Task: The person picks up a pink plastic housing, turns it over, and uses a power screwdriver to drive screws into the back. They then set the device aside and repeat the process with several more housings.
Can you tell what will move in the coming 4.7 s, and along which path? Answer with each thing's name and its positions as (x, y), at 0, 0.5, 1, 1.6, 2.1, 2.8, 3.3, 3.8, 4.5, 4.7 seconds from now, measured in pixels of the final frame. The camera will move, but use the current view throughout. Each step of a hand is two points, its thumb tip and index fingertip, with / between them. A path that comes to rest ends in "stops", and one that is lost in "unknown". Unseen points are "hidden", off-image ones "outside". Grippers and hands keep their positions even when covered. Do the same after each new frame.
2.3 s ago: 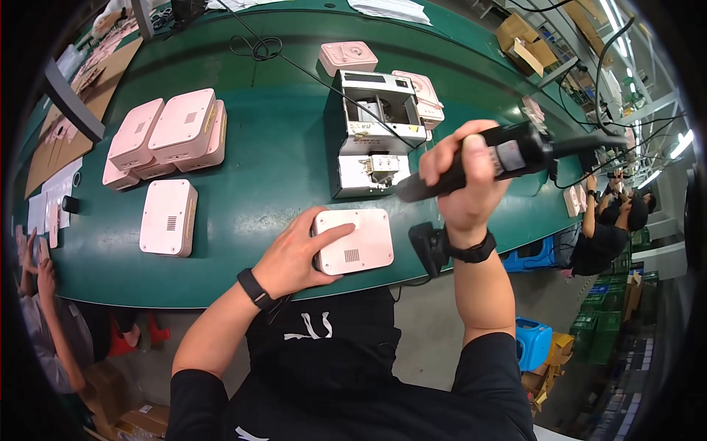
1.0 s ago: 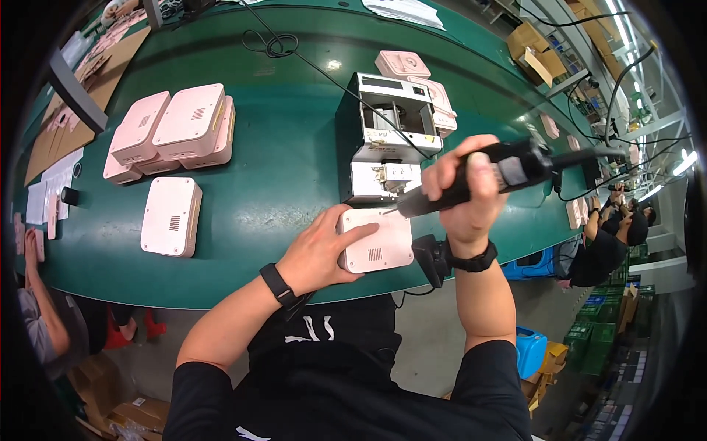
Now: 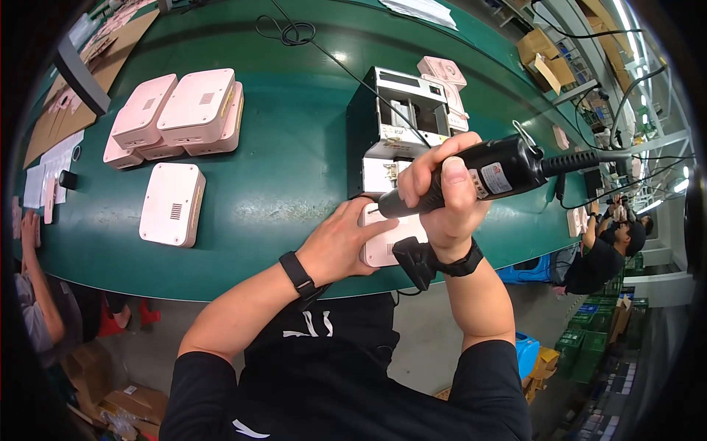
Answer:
black power screwdriver: (470, 179) (507, 188) (513, 194) (507, 249) (522, 213) (498, 256) (476, 258) (500, 156) (437, 268) (426, 274)
pink plastic housing: (393, 234) (385, 238) (382, 237) (382, 236) (382, 236) (369, 231) (368, 230) (371, 233) (367, 231) (366, 229)
left hand: (371, 264)/(395, 222) (363, 264)/(386, 222) (357, 265)/(379, 222) unknown
right hand: (452, 163)/(442, 151) (500, 159)/(487, 149) (518, 167)/(500, 160) (516, 238)/(501, 226) (527, 189)/(510, 174) (520, 252)/(492, 223) (489, 259)/(466, 231) (518, 133)/(495, 126) (436, 285)/(427, 234) (421, 289)/(418, 238)

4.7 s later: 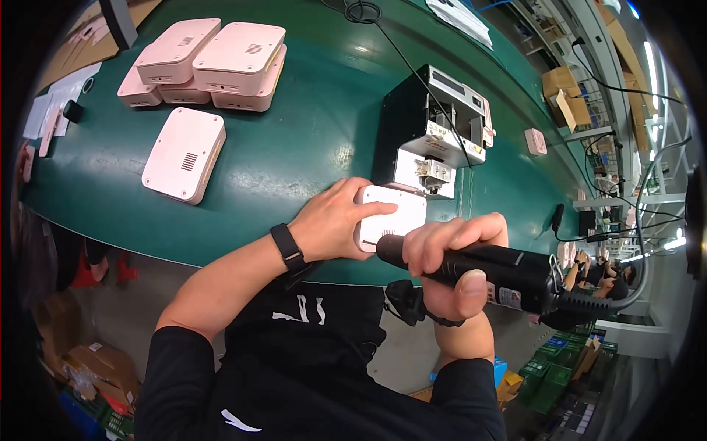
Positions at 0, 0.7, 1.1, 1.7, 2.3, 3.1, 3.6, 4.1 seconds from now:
black power screwdriver: (473, 268) (508, 266) (492, 244) (515, 236) (531, 190) (511, 196) (537, 186) (514, 186)
pink plastic housing: (390, 218) (326, 187) (380, 25) stops
pink plastic housing: (183, 155) (183, 155) (183, 155) (317, 232) (368, 223) (369, 226) (395, 230) (394, 227)
left hand: (367, 248)/(393, 208) (291, 175)/(311, 177) (327, 79)/(320, 74) (294, 258)/(320, 214) (340, 255)/(371, 208) (343, 256)/(372, 210) (368, 256)/(399, 215) (369, 256)/(400, 215)
right hand: (475, 281)/(463, 234) (523, 254)/(517, 243) (492, 226)/(494, 221) (517, 218)/(516, 211) (532, 164)/(522, 161) (509, 173)/(503, 171) (535, 158)/(525, 158) (507, 163)/(499, 167)

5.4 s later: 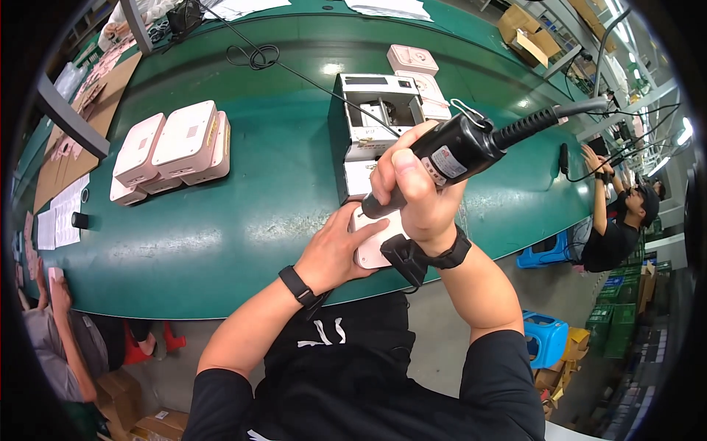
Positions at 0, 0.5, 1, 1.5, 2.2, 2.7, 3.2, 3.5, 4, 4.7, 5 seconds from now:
black power screwdriver: (433, 165) (483, 141) (492, 212) (475, 217) (478, 218) (445, 249) (474, 147) (462, 197) (399, 257) (500, 232) (484, 224)
pink plastic housing: (382, 235) (362, 240) (354, 235) (355, 235) (352, 235) (350, 236) (347, 237) (347, 237) (340, 238) (332, 277) (303, 185)
left hand: (374, 266)/(388, 221) (348, 272)/(359, 225) (341, 264)/(349, 217) (341, 264)/(349, 218) unknown
right hand: (396, 158)/(398, 154) (469, 111)/(460, 108) (484, 190)/(472, 179) (463, 199)/(454, 193) (467, 195)/(455, 181) (425, 251)/(423, 221) (477, 119)/(466, 113) (459, 169)/(442, 159) (346, 271)/(361, 228) (460, 225)/(474, 211) (463, 220)/(476, 217)

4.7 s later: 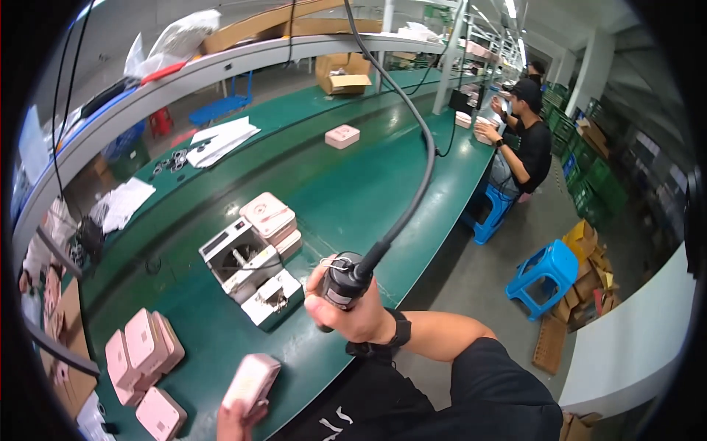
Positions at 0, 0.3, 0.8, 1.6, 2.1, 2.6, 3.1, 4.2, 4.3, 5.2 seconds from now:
black power screwdriver: (344, 283) (352, 277) (368, 271) (321, 254) (276, 253) (283, 267) (280, 257) (279, 258) (280, 252) (252, 288)
pink plastic housing: (252, 385) (222, 337) (187, 245) stops
pink plastic housing: (161, 413) (161, 413) (161, 413) (257, 368) (275, 354) (275, 352) (275, 352) (284, 341) stops
left hand: (237, 398)/(245, 385) (211, 361)/(223, 356) (213, 372)/(188, 352) (284, 402)/(272, 378) (293, 382)/(269, 347) (297, 379)/(271, 346) (300, 377)/(273, 344) (308, 366)/(284, 332) (310, 366)/(285, 332) (314, 360)/(291, 329)
right hand: (306, 304)/(310, 287) (331, 290)/(341, 278) (343, 283)/(345, 275) (300, 243)/(300, 238) (252, 244)/(254, 246) (263, 261)/(269, 264) (259, 245)/(260, 249) (261, 242)/(261, 247) (260, 239)/(259, 244) (229, 294)/(239, 294)

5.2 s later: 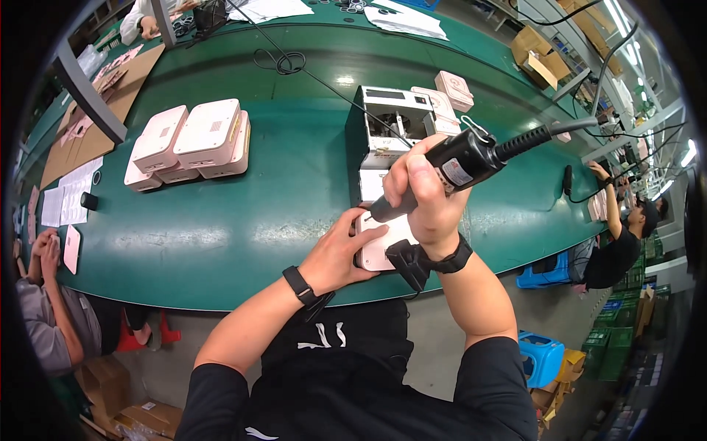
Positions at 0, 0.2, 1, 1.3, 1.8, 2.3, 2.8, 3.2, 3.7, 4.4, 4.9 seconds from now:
black power screwdriver: (439, 174) (435, 177) (491, 176) (499, 222) (485, 224) (484, 166) (465, 239) (462, 242) (480, 169) (425, 252) (528, 228)
pink plastic housing: (387, 239) (388, 241) (378, 238) (374, 237) (375, 235) (375, 237) (371, 238) (370, 235) (372, 238) (363, 239) (322, 274)
right hand: (411, 160)/(410, 166) (401, 164)/(402, 168) (485, 146)/(472, 149) (498, 202)/(485, 198) (479, 207)/(469, 202) (486, 137)/(471, 138) (453, 230)/(444, 216) (456, 232)/(447, 216) (478, 144)/(467, 139) (387, 257)/(396, 227) (570, 207)/(538, 196)

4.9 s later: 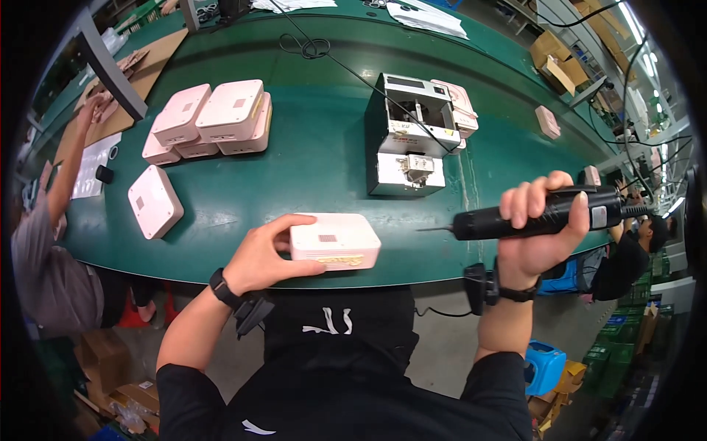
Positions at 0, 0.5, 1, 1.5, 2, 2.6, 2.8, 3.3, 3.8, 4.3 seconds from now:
black power screwdriver: (539, 215) (500, 237) (509, 233) (526, 195) (496, 156) (470, 172) (474, 170) (494, 152) (477, 157) (494, 138)
pink plastic housing: (335, 241) (323, 129) (360, 55) stops
pink plastic housing: (231, 109) (231, 109) (235, 110) (350, 227) (363, 231) (362, 230) (367, 231) (398, 226) (404, 226) (411, 226)
left hand: (321, 266)/(316, 221) (285, 138)/(307, 153) (246, 144)/(248, 103) (326, 268)/(354, 243) (342, 265)/(363, 231) (350, 269)/(362, 227) (355, 268)/(370, 226) (382, 261)/(402, 220) unknown
right hand: (580, 196)/(549, 184) (499, 218)/(502, 216) (507, 216)/(507, 215) (532, 174)/(521, 166) (496, 126)/(479, 128) (461, 152)/(451, 155) (470, 147)/(458, 147) (492, 123)/(478, 125) (472, 134)/(462, 141) (495, 111)/(482, 114)

